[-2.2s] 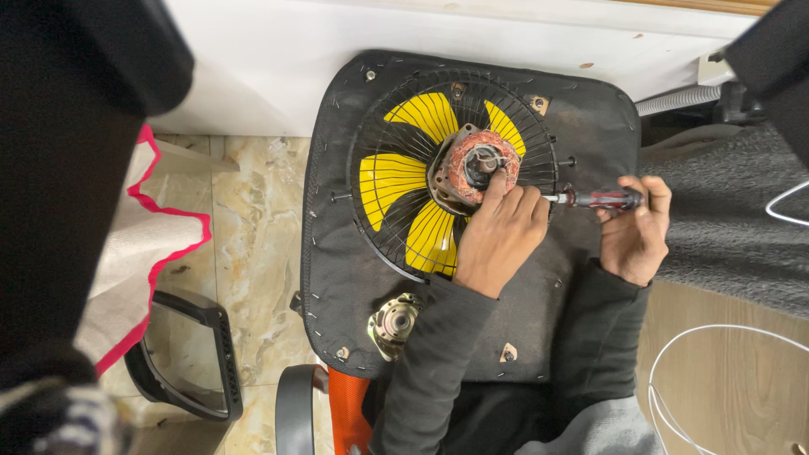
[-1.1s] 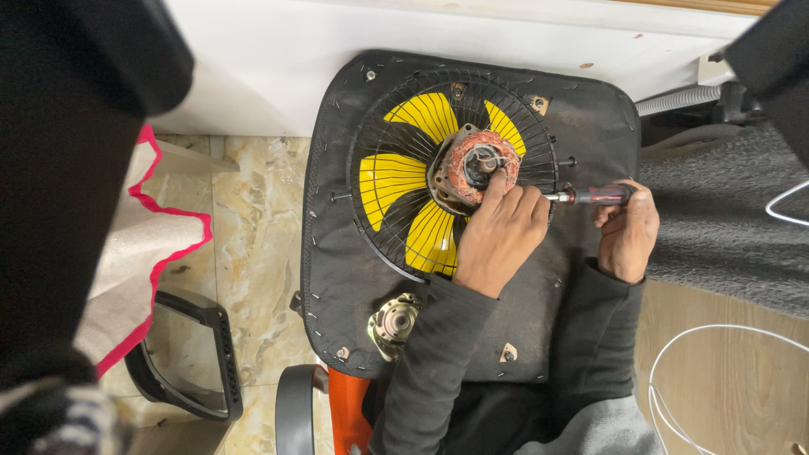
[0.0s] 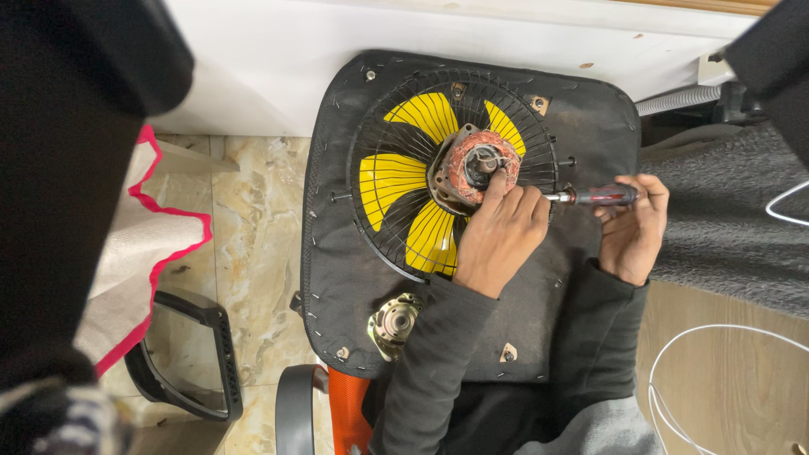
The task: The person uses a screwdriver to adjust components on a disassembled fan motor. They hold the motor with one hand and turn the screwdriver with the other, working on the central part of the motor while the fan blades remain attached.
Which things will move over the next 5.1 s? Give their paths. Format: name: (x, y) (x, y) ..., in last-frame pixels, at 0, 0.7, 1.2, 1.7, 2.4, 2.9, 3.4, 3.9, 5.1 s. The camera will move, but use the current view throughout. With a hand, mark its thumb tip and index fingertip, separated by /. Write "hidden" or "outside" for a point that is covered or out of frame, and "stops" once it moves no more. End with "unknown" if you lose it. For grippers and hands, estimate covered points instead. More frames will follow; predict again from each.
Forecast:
right hand: (646, 202)/(641, 188) (646, 201)/(633, 191) (664, 197)/(629, 192) (663, 209)/(643, 197) (662, 210)/(648, 203) (661, 195)/(620, 208) (654, 207)/(646, 191) (649, 194)/(620, 194) (647, 198)/(624, 189)

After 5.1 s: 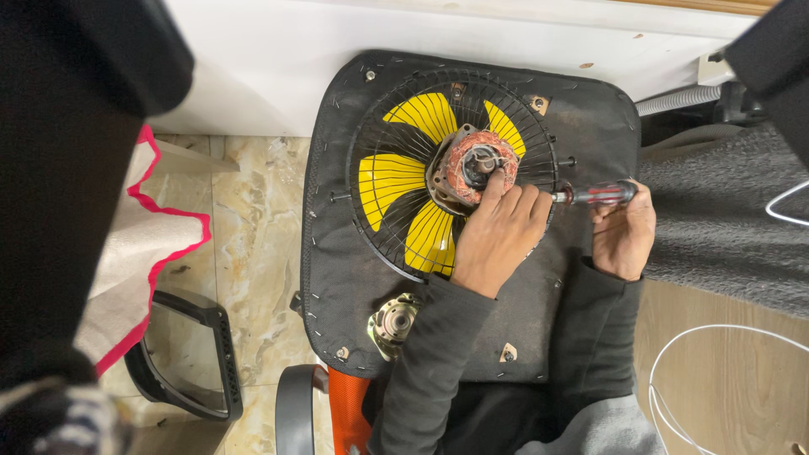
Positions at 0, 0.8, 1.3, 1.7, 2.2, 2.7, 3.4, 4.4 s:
right hand: (647, 198)/(624, 189) (637, 205)/(643, 187) (649, 204)/(643, 194) (643, 212)/(650, 190) (653, 207)/(637, 190) (637, 214)/(649, 191) (636, 204)/(633, 185) (630, 208)/(628, 186)

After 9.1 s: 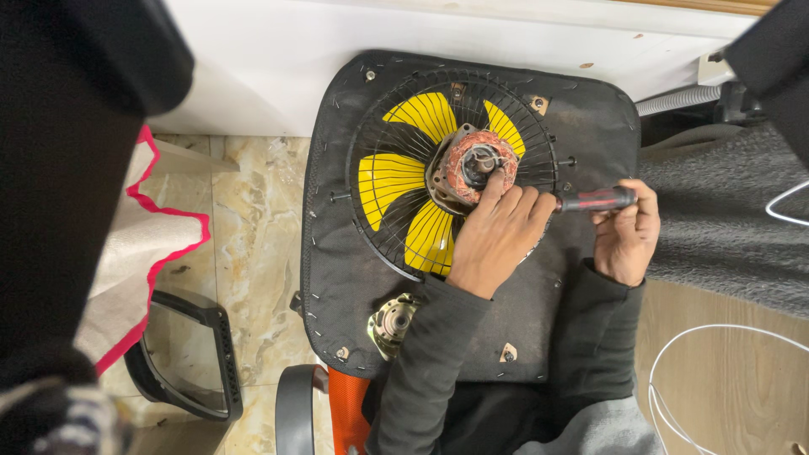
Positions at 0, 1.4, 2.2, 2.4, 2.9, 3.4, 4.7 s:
right hand: (633, 198)/(625, 187) (626, 199)/(612, 192) (623, 206)/(626, 189) (637, 204)/(615, 189) (625, 207)/(625, 189) (639, 216)/(629, 188) (618, 213)/(626, 194)

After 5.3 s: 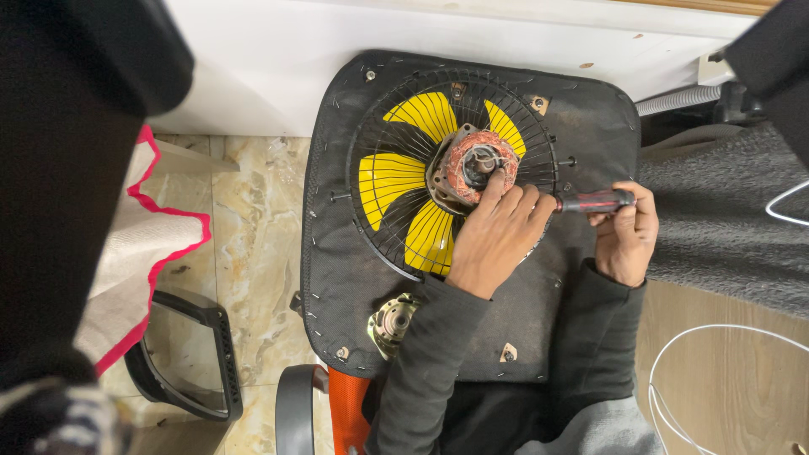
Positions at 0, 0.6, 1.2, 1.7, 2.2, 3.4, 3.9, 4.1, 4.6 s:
red and black screwdriver: (568, 202) (567, 202) (567, 202) (567, 202) (567, 202) (565, 203) (567, 208) (579, 209) (558, 261)
right hand: (629, 200)/(618, 191) (632, 204)/(614, 189) (635, 217)/(630, 193) (638, 199)/(615, 194) (622, 209)/(631, 192) (639, 197)/(614, 194) (620, 207)/(621, 197) (650, 203)/(646, 191) (605, 187)/(588, 192)

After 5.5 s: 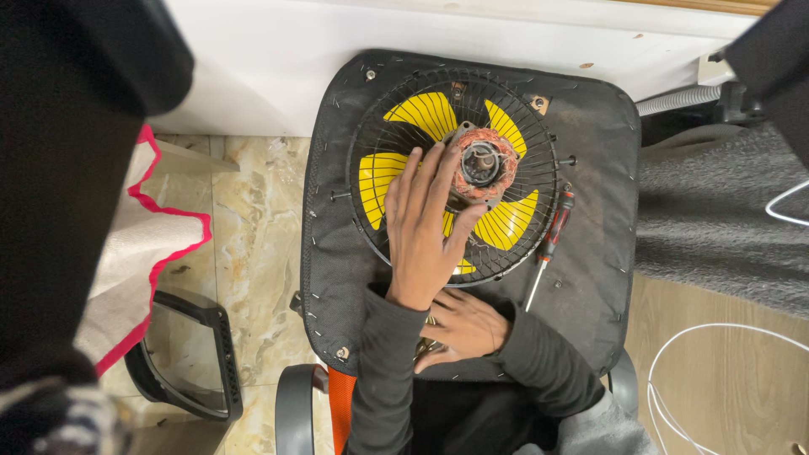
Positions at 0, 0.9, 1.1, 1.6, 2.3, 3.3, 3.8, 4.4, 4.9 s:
yellow-bladed fan with motor and wire guard: (458, 174) (468, 180) (469, 188) stops
left hand: (485, 208)/(453, 150) (508, 211)/(464, 140) (510, 219)/(465, 152) (468, 199)/(446, 166) (452, 213)/(439, 187) (504, 223)/(446, 164) (502, 224)/(443, 163) (502, 228)/(445, 164) (506, 226)/(464, 158)
right hand: (419, 372)/(405, 327) (434, 357)/(417, 324) (434, 362)/(422, 325) (433, 347)/(437, 331) (498, 250)/(506, 254) (526, 232)/(530, 244) (550, 232)/(542, 239) (572, 239)/(558, 240) (569, 237)/(555, 241)

